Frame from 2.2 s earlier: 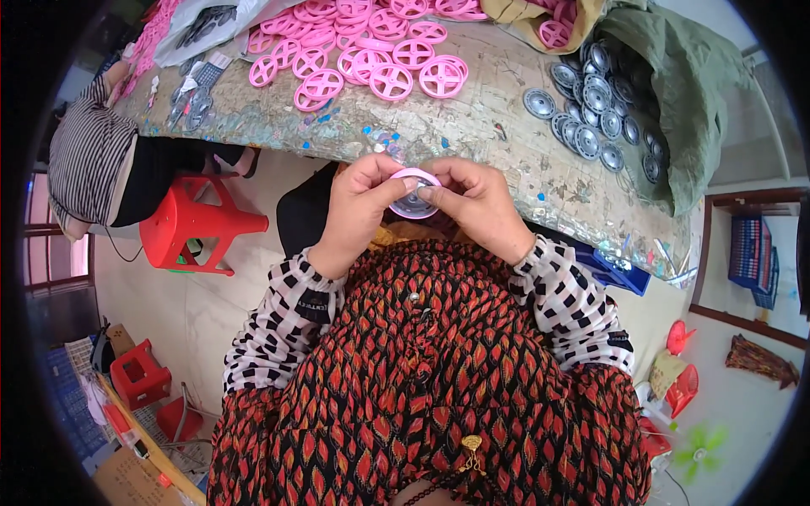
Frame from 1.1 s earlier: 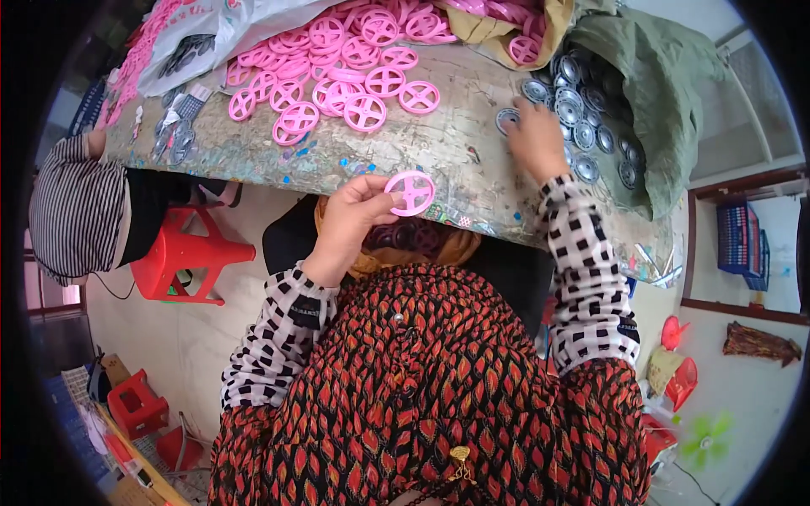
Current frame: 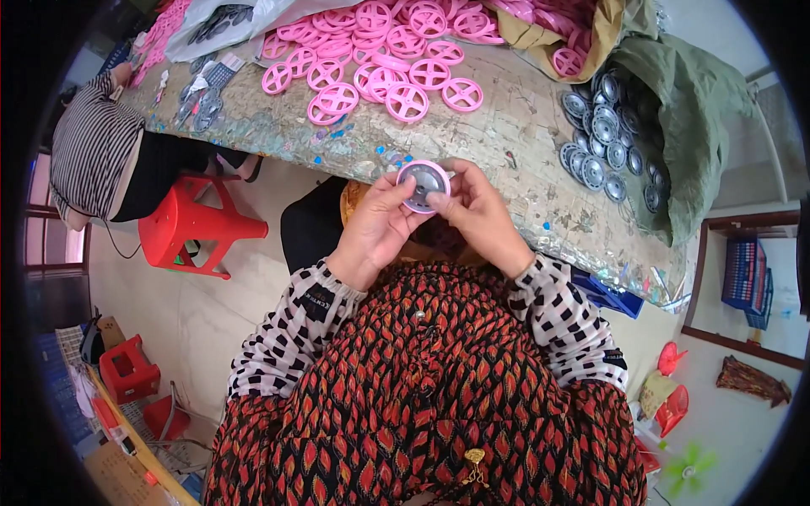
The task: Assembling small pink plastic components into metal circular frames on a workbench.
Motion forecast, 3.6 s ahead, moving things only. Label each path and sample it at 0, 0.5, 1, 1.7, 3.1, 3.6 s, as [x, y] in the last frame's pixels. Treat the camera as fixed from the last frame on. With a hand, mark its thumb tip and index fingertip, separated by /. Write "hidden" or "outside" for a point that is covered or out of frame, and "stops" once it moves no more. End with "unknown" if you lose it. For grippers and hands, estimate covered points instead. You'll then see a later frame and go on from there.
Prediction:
pink spoked ring: [423, 186] [419, 212] [411, 223] hidden hidden hidden
grey metallic hub disc: [423, 187] [420, 215] [411, 223] hidden hidden hidden
pink spoked ring: [406, 101] [406, 101] [406, 101] [404, 105] [436, 191] [428, 201]
left hand: [409, 179]/[411, 171] [416, 203]/[416, 190] [378, 223]/[379, 211] [381, 218]/[386, 209] [415, 188]/[418, 179] [421, 193]/[421, 182]
right hand: [432, 196]/[432, 175] [433, 209]/[428, 189] [424, 209]/[415, 196] [405, 120]/[415, 116] [453, 188]/[454, 165] [438, 200]/[437, 179]

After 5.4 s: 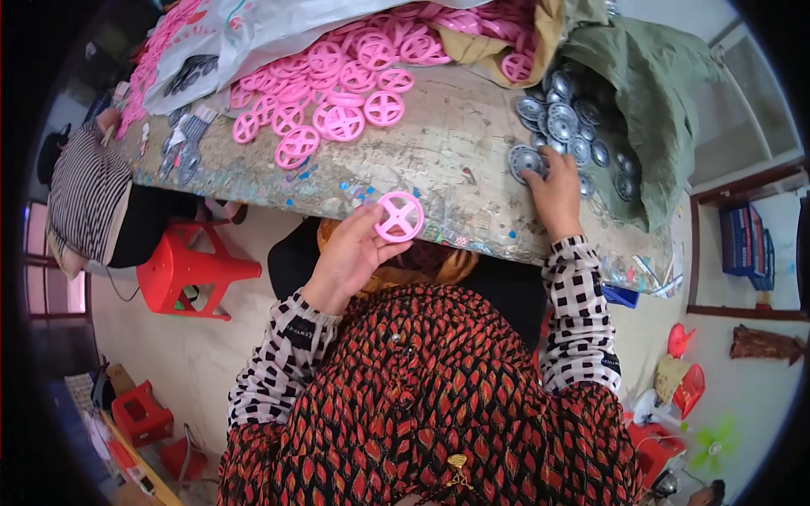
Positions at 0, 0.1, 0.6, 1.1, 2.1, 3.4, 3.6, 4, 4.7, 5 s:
pink spoked ring: [399, 216] [397, 210] [390, 226] [375, 228] [398, 266] hidden hidden hidden hidden hidden
grey metallic hub disc: [526, 163] [512, 169] [389, 227] [373, 230] [397, 264] hidden hidden hidden hidden hidden
pink spoked ring: [300, 142] [300, 142] [300, 142] [300, 142] [300, 142] [379, 188] [379, 198] [381, 219] hidden hidden
grey metallic hub disc: hidden hidden [520, 161] [520, 161] [520, 161] [382, 190] [380, 199] [383, 221] hidden hidden
pink spoked ring: [291, 156] [291, 156] [291, 156] [291, 156] [291, 156] [291, 156] [291, 156] [291, 156] [328, 160] [348, 181]
grey metallic hub disc: hidden hidden [551, 173] [551, 173] [551, 173] [551, 173] [551, 173] [551, 173] [547, 169] [520, 180]
left hand: [375, 208]/[389, 203] [375, 204]/[390, 197] [379, 213]/[391, 205] [365, 213]/[378, 204] [324, 220]/[324, 207] [368, 185]/[376, 169] [370, 191]/[377, 180] [373, 211]/[377, 197] [318, 174]/[314, 167] [347, 185]/[333, 159]
right hand: [529, 171]/[544, 151] [508, 174]/[519, 157] [401, 224]/[403, 204] [391, 229]/[388, 212] [409, 261]/[410, 252] [394, 183]/[397, 165] [393, 191]/[399, 169] [393, 215]/[394, 203] [541, 181]/[544, 170] [554, 173]/[558, 165]

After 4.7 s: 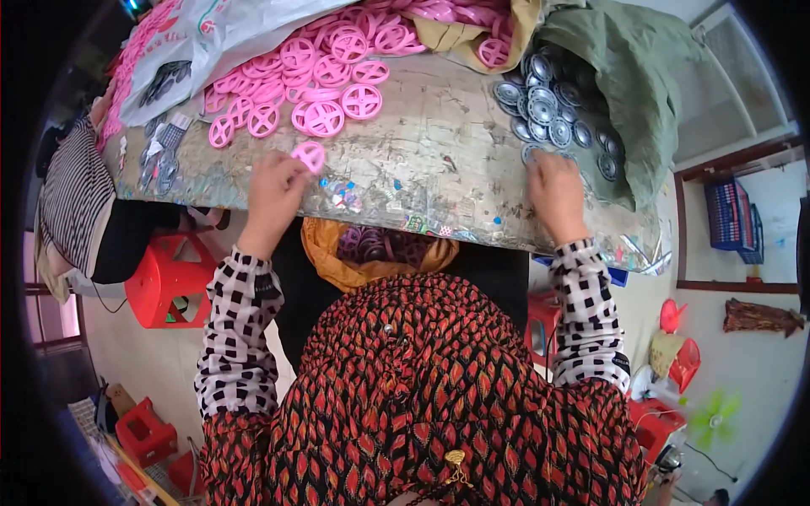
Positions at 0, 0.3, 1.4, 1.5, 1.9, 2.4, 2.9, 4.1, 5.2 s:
pink spoked ring: [308, 158] [331, 177] [384, 227] [385, 255] hidden hidden hidden hidden hidden
grey metallic hub disc: [533, 154] [506, 167] [384, 230] [385, 257] hidden hidden hidden hidden hidden
pink spoked ring: [324, 118] [324, 118] [324, 118] [324, 118] [324, 118] [385, 174] [387, 204] [388, 218] hidden
grey metallic hub disc: [565, 167] [565, 167] [565, 167] [565, 167] [565, 167] [511, 146] [386, 196] [388, 221] hidden
left hand: [298, 173]/[294, 166] [328, 182]/[313, 156] [356, 205]/[365, 198] [333, 192]/[335, 180] [311, 132]/[316, 135] [365, 184]/[370, 179] [366, 192]/[385, 189] [373, 208]/[378, 192] [316, 135]/[305, 111]
right hand: [527, 167]/[530, 156] [540, 159]/[544, 150] [390, 224]/[389, 209] [394, 248]/[389, 230] [513, 179]/[513, 165] [524, 151]/[524, 131] [409, 229]/[389, 206] [399, 215]/[396, 190] [495, 129]/[511, 101]

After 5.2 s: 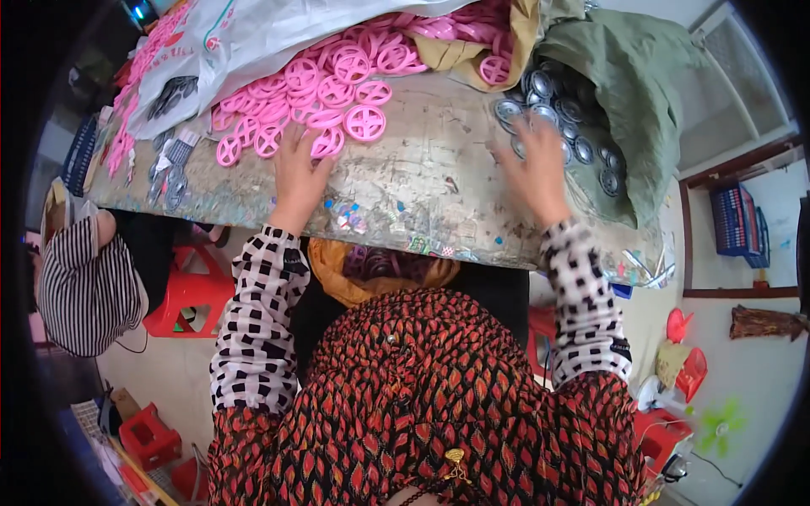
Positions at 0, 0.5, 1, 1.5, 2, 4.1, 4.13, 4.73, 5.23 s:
pink spoked ring: [327, 142] [340, 164] [347, 185] [356, 191] [383, 204] hidden hidden hidden hidden
grey metallic hub disc: hidden hidden [483, 170] [471, 176] [386, 204] hidden hidden hidden hidden
pink spoked ring: hidden [333, 139] [333, 139] [333, 139] [333, 139] [375, 209] [377, 210] [377, 232] [358, 245]
grey metallic hub disc: hidden hidden hidden hidden hidden [380, 209] [381, 210] [379, 232] [361, 243]
left hand: [326, 153]/[316, 129] [338, 186]/[339, 173] [346, 196]/[332, 170] [359, 196]/[353, 175] [367, 194]/[378, 187] [358, 199]/[379, 191] [359, 199]/[379, 191] [360, 219]/[376, 216] [343, 235]/[354, 223]
right hand: [500, 149]/[515, 122] [489, 151]/[506, 122] [490, 177]/[491, 152] [470, 177]/[479, 159] [392, 202]/[404, 186] [384, 209]/[388, 184] [385, 211]/[389, 185] [388, 224]/[382, 205] [374, 249]/[363, 219]

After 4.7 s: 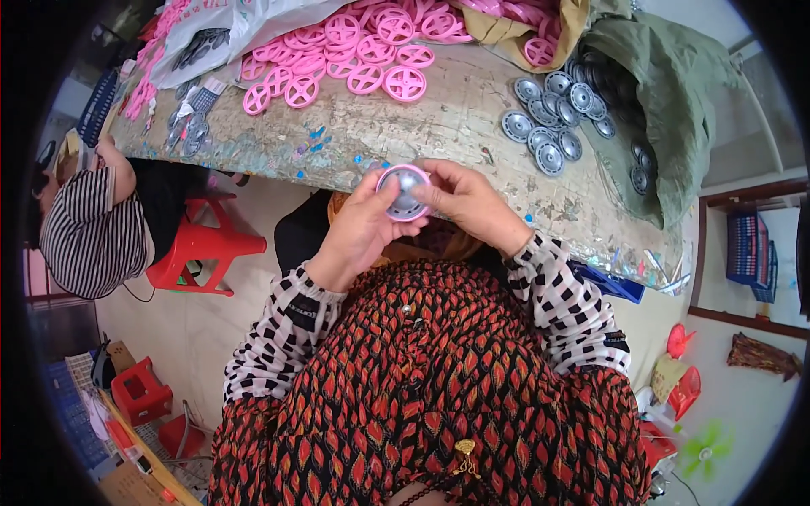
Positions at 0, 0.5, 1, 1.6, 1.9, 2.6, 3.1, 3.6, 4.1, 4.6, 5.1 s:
pink spoked ring: [404, 192] [381, 204] [396, 246] hidden hidden hidden hidden hidden hidden hidden hidden
grey metallic hub disc: [404, 194] [384, 204] [398, 246] hidden hidden hidden hidden hidden hidden hidden hidden
pink spoked ring: [405, 83] [405, 83] [405, 83] [397, 205] [395, 182] [397, 180] [399, 211] hidden hidden hidden hidden
grey metallic hub disc: [516, 125] [516, 125] [516, 125] [516, 125] [481, 139] [392, 180] [395, 213] hidden hidden hidden hidden
pink spoked ring: hidden hidden hidden [395, 80] [395, 80] [395, 80] [395, 80] [397, 80] [394, 208] [390, 193] [411, 167]
grey metallic hub disc: hidden hidden hidden hidden hidden hidden hidden hidden hidden [548, 110] [472, 128]
left hand: [386, 177]/[402, 177] [366, 192]/[378, 182] [383, 235]/[381, 218] [382, 195]/[382, 180] [379, 179]/[385, 172] [377, 174]/[386, 165] [386, 204]/[387, 192] [356, 223]/[359, 214] [394, 207]/[397, 195] [364, 190]/[380, 187] [389, 168]/[400, 159]
right hand: [415, 185]/[409, 167] [397, 211]/[389, 179] [394, 119]/[392, 101] [437, 176]/[436, 175] [514, 128]/[516, 121] [403, 175]/[408, 161] [405, 204]/[402, 187] [398, 93]/[397, 82] [477, 156]/[477, 148] [549, 110]/[565, 109] [478, 124]/[488, 111]

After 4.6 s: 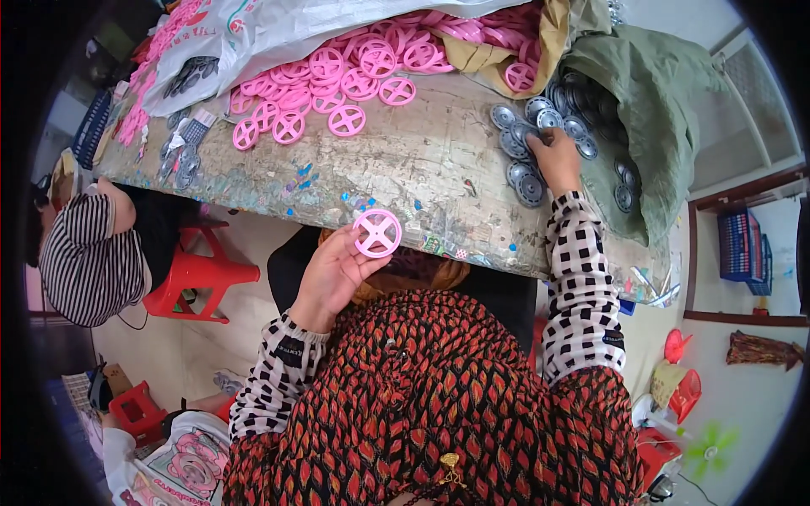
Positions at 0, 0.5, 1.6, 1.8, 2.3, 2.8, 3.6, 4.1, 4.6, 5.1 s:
pink spoked ring: [376, 233] [395, 207] hidden hidden hidden hidden hidden hidden hidden hidden
grey metallic hub disc: [530, 137] [454, 163] hidden hidden hidden hidden hidden hidden hidden hidden
pink spoked ring: [347, 120] [347, 120] [337, 122] [318, 165] [370, 225] [368, 227] hidden hidden hidden hidden
grey metallic hub disc: hidden hidden hidden hidden [510, 136] [381, 228] hidden hidden hidden hidden
bunch of pink spoked rings: [342, 72] [342, 72] [342, 72] [342, 72] [342, 72] [342, 72] [342, 72] [342, 72] [304, 101] [353, 107]
left hand: [352, 227]/[367, 224] [374, 207]/[385, 197] [333, 267]/[332, 252] [317, 247]/[323, 234] [352, 231]/[356, 224] [365, 221]/[370, 209] [340, 259]/[335, 242] [289, 209]/[279, 195] [275, 81]/[261, 72] [341, 118]/[333, 94]
right hand: [531, 136]/[547, 134] [459, 159]/[469, 145] [347, 139]/[347, 124] [348, 180]/[339, 168] [513, 138]/[526, 122] [389, 220]/[391, 203] [375, 112]/[381, 78] [334, 123]/[348, 83] [297, 100]/[311, 57] [364, 112]/[379, 91]

